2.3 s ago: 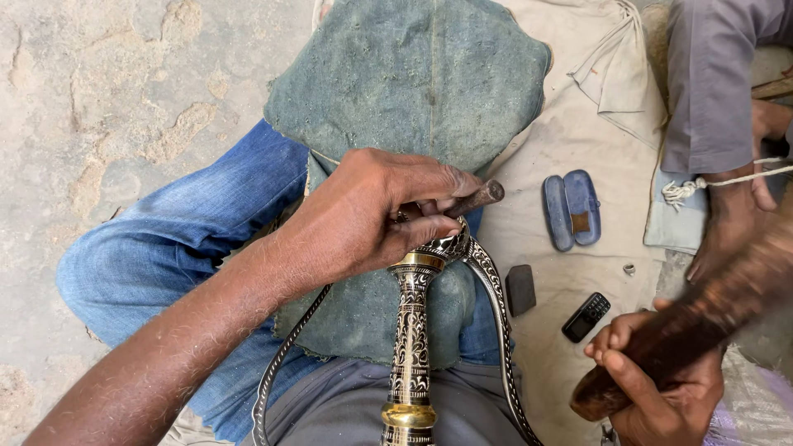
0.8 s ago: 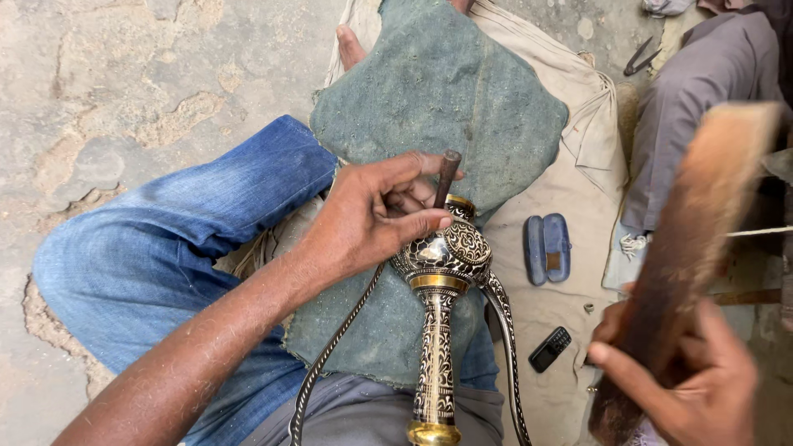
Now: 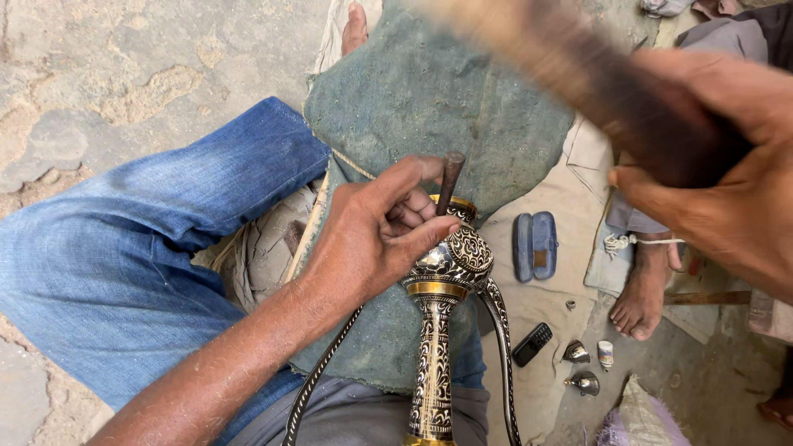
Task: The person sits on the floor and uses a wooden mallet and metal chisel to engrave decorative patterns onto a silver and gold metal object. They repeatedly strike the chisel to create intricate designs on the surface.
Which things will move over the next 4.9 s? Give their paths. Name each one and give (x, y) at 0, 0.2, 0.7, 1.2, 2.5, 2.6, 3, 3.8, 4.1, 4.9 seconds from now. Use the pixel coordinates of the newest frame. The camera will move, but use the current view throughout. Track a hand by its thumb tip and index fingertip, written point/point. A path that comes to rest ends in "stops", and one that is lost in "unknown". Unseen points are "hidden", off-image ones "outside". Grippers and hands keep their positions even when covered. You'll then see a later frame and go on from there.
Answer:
wooden mallet: (589, 87) (573, 93) (725, 85) (613, 103) (646, 166) (774, 187) (621, 198) (673, 151) (745, 127) (640, 213)
metal chisel: (447, 186) (445, 188) (438, 188) (434, 184) (443, 192) (443, 192) (439, 197) (455, 191) (458, 193) (465, 203)
left hand: (453, 229)/(449, 176) (452, 232)/(444, 183) (447, 231)/(440, 179) (441, 229)/(437, 172) (437, 232)/(450, 173) (435, 229)/(448, 170) (434, 233)/(447, 174) (447, 234)/(463, 174) (446, 236)/(463, 177) (451, 229)/(472, 181)
right hand: (622, 167)/(605, 107) (627, 168)/(608, 98) (651, 184)/(633, 100) (658, 204)/(642, 124) (677, 251)/(677, 236) (677, 254)/(677, 232) (662, 274)/(670, 201) (684, 267)/(701, 218) (692, 266)/(706, 221) (689, 278)/(701, 214)

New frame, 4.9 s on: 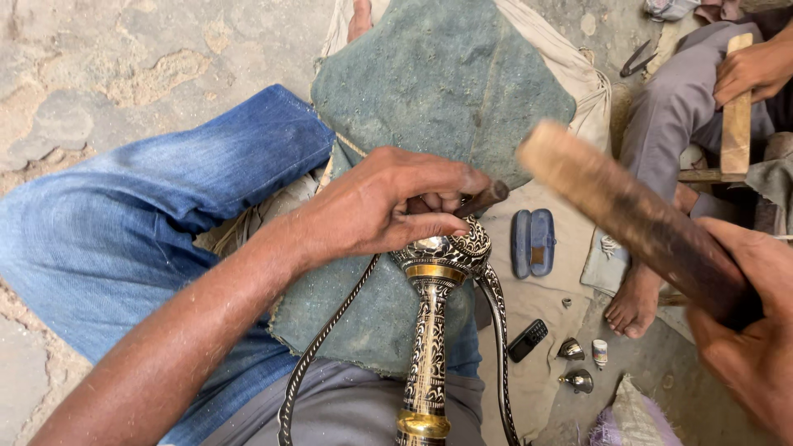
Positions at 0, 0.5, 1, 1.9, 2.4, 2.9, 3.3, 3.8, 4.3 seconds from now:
wooden mallet: (642, 223) (752, 176) (665, 132) (688, 170) (658, 168) (567, 116) (734, 79) (654, 122) (678, 123)
metal chisel: (480, 203) (454, 163) (466, 174) (465, 178) (421, 191) (415, 194) (455, 191) (438, 199) (449, 214)
left hand: (465, 227)/(487, 182) (459, 206)/(451, 165) (461, 216)/(471, 167) (465, 216)/(468, 177) (441, 228)/(409, 217) (439, 230)/(417, 218) (456, 231)/(460, 174) (439, 236)/(421, 218) (448, 248)/(445, 214)
right hand: (685, 287)/(700, 227) (671, 251)/(690, 246) (681, 218)/(676, 188) (655, 287)/(670, 236) (667, 270)/(681, 247) (667, 222)/(676, 194) (690, 234)/(698, 204) (660, 249)/(668, 219) (650, 240)/(655, 208)

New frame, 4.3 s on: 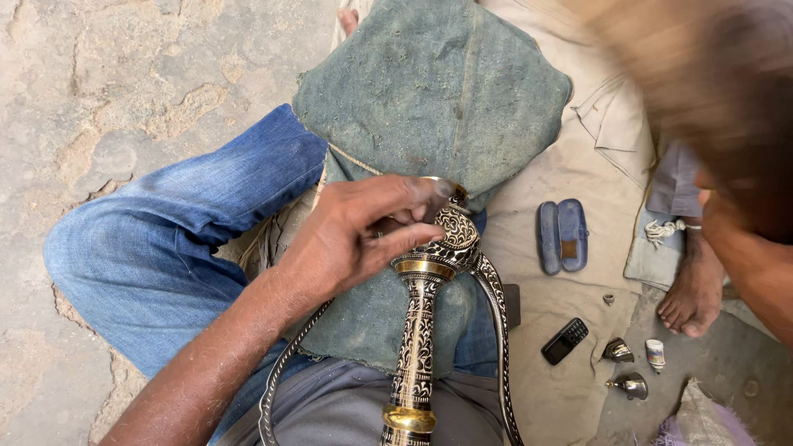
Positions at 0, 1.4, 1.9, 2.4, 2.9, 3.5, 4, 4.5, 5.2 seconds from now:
wooden mallet: (712, 87) (529, 316) (550, 328) (612, 301) (595, 301) (503, 272) (513, 280) (509, 298) (689, 283)
metal chisel: (434, 204) (444, 226) (503, 252) (479, 245) (489, 267) (320, 277) (296, 375) (407, 235) (498, 184)
left hand: (434, 239)/(430, 205) (457, 270)/(446, 259) (488, 275)/(508, 252) (477, 275)/(474, 252) (473, 285)/(495, 249) (345, 303)/(338, 281) (349, 353)/(323, 338) (441, 280)/(424, 261) (483, 218)/(492, 182)
right hand: (690, 221)/(694, 185) (492, 345)/(506, 318) (515, 348)/(528, 324) (549, 362)/(570, 340) (591, 352)/(606, 323) (530, 330)/(549, 294) (468, 339)/(486, 313) (481, 357)/(497, 332) (613, 316)/(642, 262)

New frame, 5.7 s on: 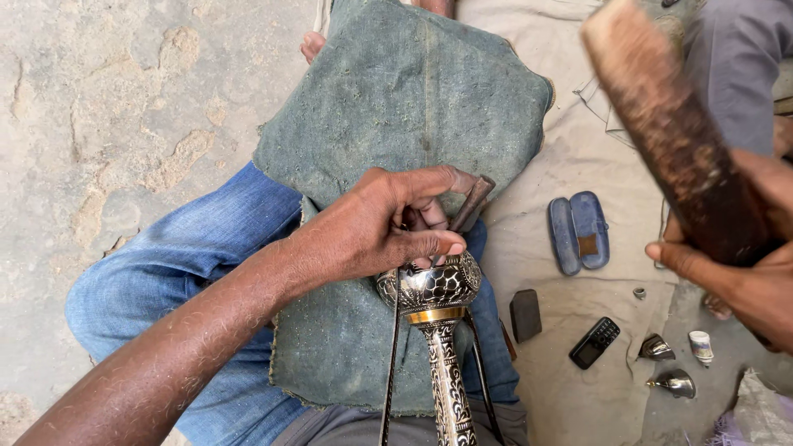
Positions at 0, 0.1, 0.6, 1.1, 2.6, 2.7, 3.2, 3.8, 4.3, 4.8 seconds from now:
wooden mallet: (682, 142) (658, 151) (639, 194) (701, 172) (684, 193) (686, 161) (730, 143) (764, 172) (694, 169) (671, 204)
left hand: (459, 252)/(480, 189) (462, 251)/(480, 188) (461, 252)/(476, 194) (459, 251)/(476, 196) (462, 259)/(476, 206) (460, 257)/(475, 204) (459, 258)/(478, 206) (460, 263)/(464, 219) (459, 264)/(465, 219) (454, 267)/(467, 219)
right hand: (658, 253)/(675, 224) (665, 257)/(668, 225) (671, 272)/(667, 216) (667, 271)/(678, 223) (686, 274)/(700, 263) (685, 273)/(707, 263) (708, 291)/(677, 253) (686, 291)/(661, 243) (702, 293)/(672, 261) (663, 303)/(658, 225)

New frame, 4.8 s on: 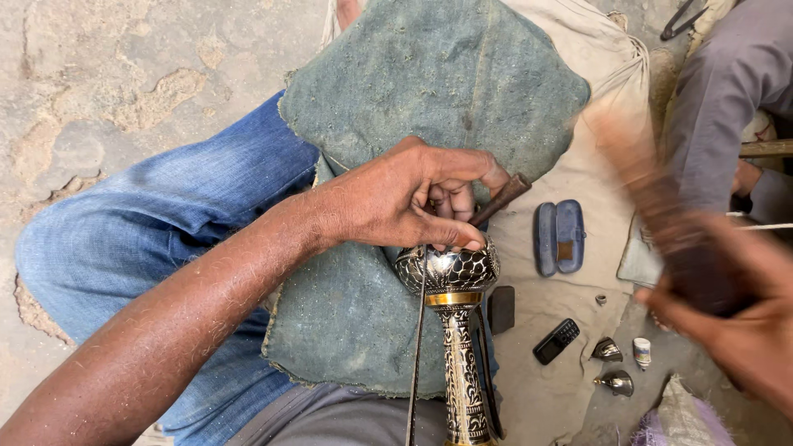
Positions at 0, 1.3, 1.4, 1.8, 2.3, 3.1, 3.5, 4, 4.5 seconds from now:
wooden mallet: (667, 217) (690, 243) (619, 265) (662, 233) (628, 267) (620, 275) (632, 287) (528, 327) (575, 366)
metal chisel: (497, 203) (528, 208) (528, 208) (531, 210) (530, 216) (533, 220) (536, 223) (550, 241) (538, 286)
left hand: (480, 246)/(499, 201) (511, 248)/(524, 198) (512, 247)/(526, 200) (512, 248)/(528, 203) (506, 255)/(526, 209) (504, 256)/(541, 210) (506, 259)/(547, 217) (515, 269)/(563, 231) (502, 295)/(555, 279)
right hand: (645, 307)/(651, 235) (624, 323)/(637, 270) (626, 323)/(641, 260) (623, 318)/(638, 289) (615, 316)/(640, 277) (619, 330)/(645, 280) (615, 331)/(637, 301) (523, 381)/(539, 339) (518, 396)/(550, 371)

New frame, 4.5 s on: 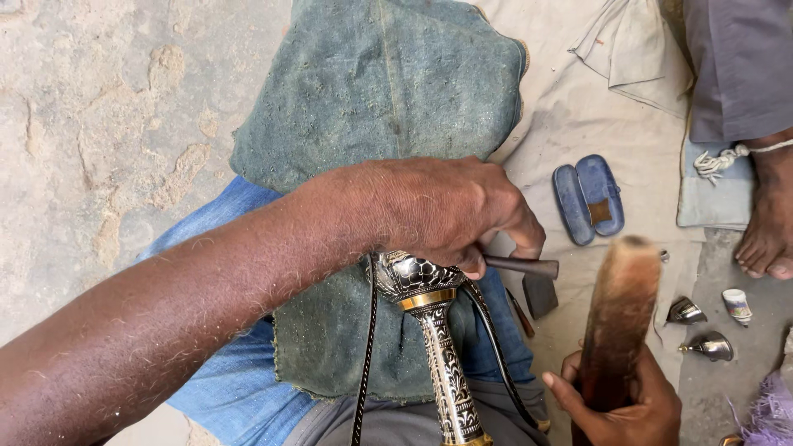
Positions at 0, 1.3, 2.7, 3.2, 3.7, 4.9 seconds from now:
wooden mallet: (616, 337) (630, 347) (606, 337) (614, 317) (670, 304) (634, 295)
metal chisel: (518, 265) (536, 239) (470, 286) (473, 284) (465, 276) (452, 278)
left hand: (480, 282)/(537, 253) (507, 256)/(593, 250) (447, 311)/(474, 262) (450, 305)/(474, 262) (448, 300)/(467, 254) (428, 300)/(455, 256)
right hand: (557, 378)/(588, 347) (560, 369)/(577, 354) (613, 403)/(659, 356) (620, 380)/(649, 342) (614, 368)/(640, 348) (624, 370)/(657, 341)

